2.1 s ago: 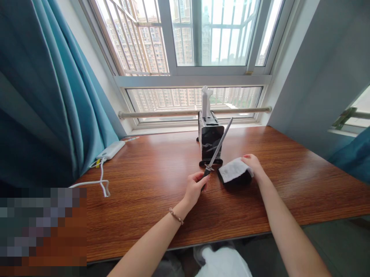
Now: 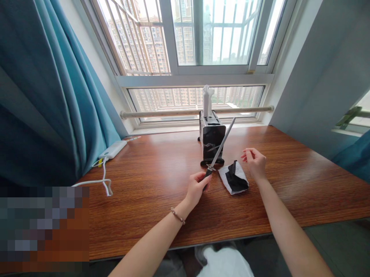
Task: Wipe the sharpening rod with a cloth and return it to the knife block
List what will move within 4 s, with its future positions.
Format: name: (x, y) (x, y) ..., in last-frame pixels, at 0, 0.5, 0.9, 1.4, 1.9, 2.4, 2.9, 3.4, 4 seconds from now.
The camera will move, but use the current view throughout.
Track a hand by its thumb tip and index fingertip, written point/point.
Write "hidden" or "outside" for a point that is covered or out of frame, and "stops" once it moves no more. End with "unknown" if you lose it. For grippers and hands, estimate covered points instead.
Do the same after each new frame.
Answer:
black and white cloth: (234, 178) (234, 178) (235, 176) (235, 176) (236, 175) (236, 172) (234, 171) (230, 159) (243, 183)
right hand: (247, 152)/(243, 153) (242, 161)/(238, 159) (237, 165)/(236, 162) (236, 166)/(236, 163) (245, 168)/(250, 169) (240, 158)/(238, 152) (239, 159)/(242, 165) (229, 167)/(227, 154) (239, 176)/(237, 174)

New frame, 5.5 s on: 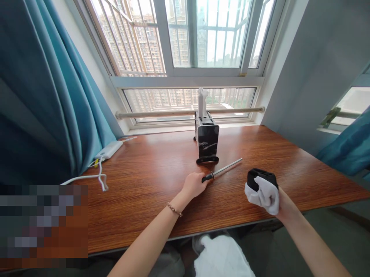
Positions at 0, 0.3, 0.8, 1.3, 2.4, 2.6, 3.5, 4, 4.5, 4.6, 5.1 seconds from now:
black and white cloth: (262, 190) (251, 187) (235, 183) (210, 186) (224, 199) (221, 206) (222, 201) (218, 200) (221, 194) (219, 192) (234, 185)
left hand: (209, 180)/(206, 182) (209, 180)/(204, 180) (226, 198)/(219, 183) (205, 190)/(201, 186) (196, 190)/(200, 187) (191, 191)/(194, 189) (197, 206)/(201, 206) (200, 191)/(199, 190) (199, 184)/(197, 187) (203, 180)/(200, 183) (216, 173)/(213, 171)

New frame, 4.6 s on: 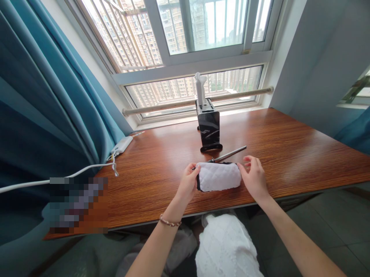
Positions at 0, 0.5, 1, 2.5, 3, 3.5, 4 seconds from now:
steel sharpening rod with black handle: (220, 158) (220, 158) (223, 153) (228, 155) (216, 145) stops
black and white cloth: (219, 176) (235, 169) (263, 163) (250, 141) (228, 142) (218, 153) (216, 154)
left hand: (202, 165)/(200, 169) (216, 158)/(214, 157) (212, 163)/(208, 162) (218, 167)/(215, 172) (210, 160)/(210, 167) stops
right hand: (237, 165)/(242, 162) (247, 166)/(241, 160) (271, 164)/(269, 159) (255, 138)/(252, 137) (240, 135)/(233, 134) (220, 159)/(217, 154) (218, 159)/(215, 153)

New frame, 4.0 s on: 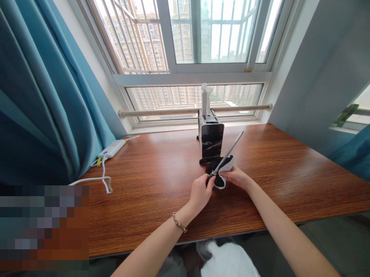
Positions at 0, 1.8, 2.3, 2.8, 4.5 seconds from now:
steel sharpening rod with black handle: (223, 160) (228, 160) (201, 104) (238, 118) (216, 78)
black and white cloth: (220, 170) (238, 163) (230, 171) (233, 171) (233, 171)
left hand: (214, 177)/(213, 184) (211, 179)/(209, 177) (201, 146)/(201, 151) unknown
right hand: (221, 175)/(218, 168) (253, 151)/(244, 150) (239, 156)/(236, 152) (243, 106)/(241, 86) (215, 69)/(217, 73)

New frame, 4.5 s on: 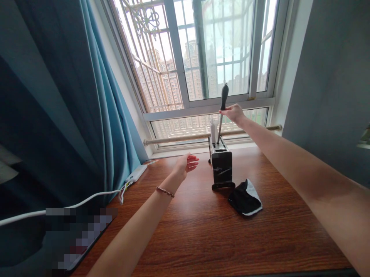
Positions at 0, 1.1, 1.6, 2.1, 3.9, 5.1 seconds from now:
steel sharpening rod with black handle: (221, 114) (280, 131) stops
black and white cloth: (245, 199) (245, 199) (245, 199) (245, 199) (252, 178) (252, 180)
black and steel knife block: (221, 164) (224, 162) (253, 156) (282, 159) (279, 164) (279, 164)
right hand: (219, 111)/(222, 112) (236, 149)/(231, 158) (269, 147)/(263, 159) (309, 169)/(307, 165) (240, 175)/(239, 180) (227, 188)/(225, 177)

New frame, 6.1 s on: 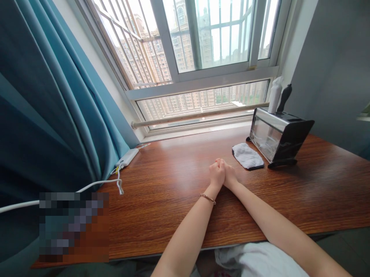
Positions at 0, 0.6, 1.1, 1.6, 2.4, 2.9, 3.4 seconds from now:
left hand: (222, 161)/(222, 171) (223, 161)/(222, 171) (223, 161)/(222, 170) (223, 161)/(222, 170) (230, 162)/(225, 169) (136, 243)/(130, 233) (87, 236)/(57, 237)

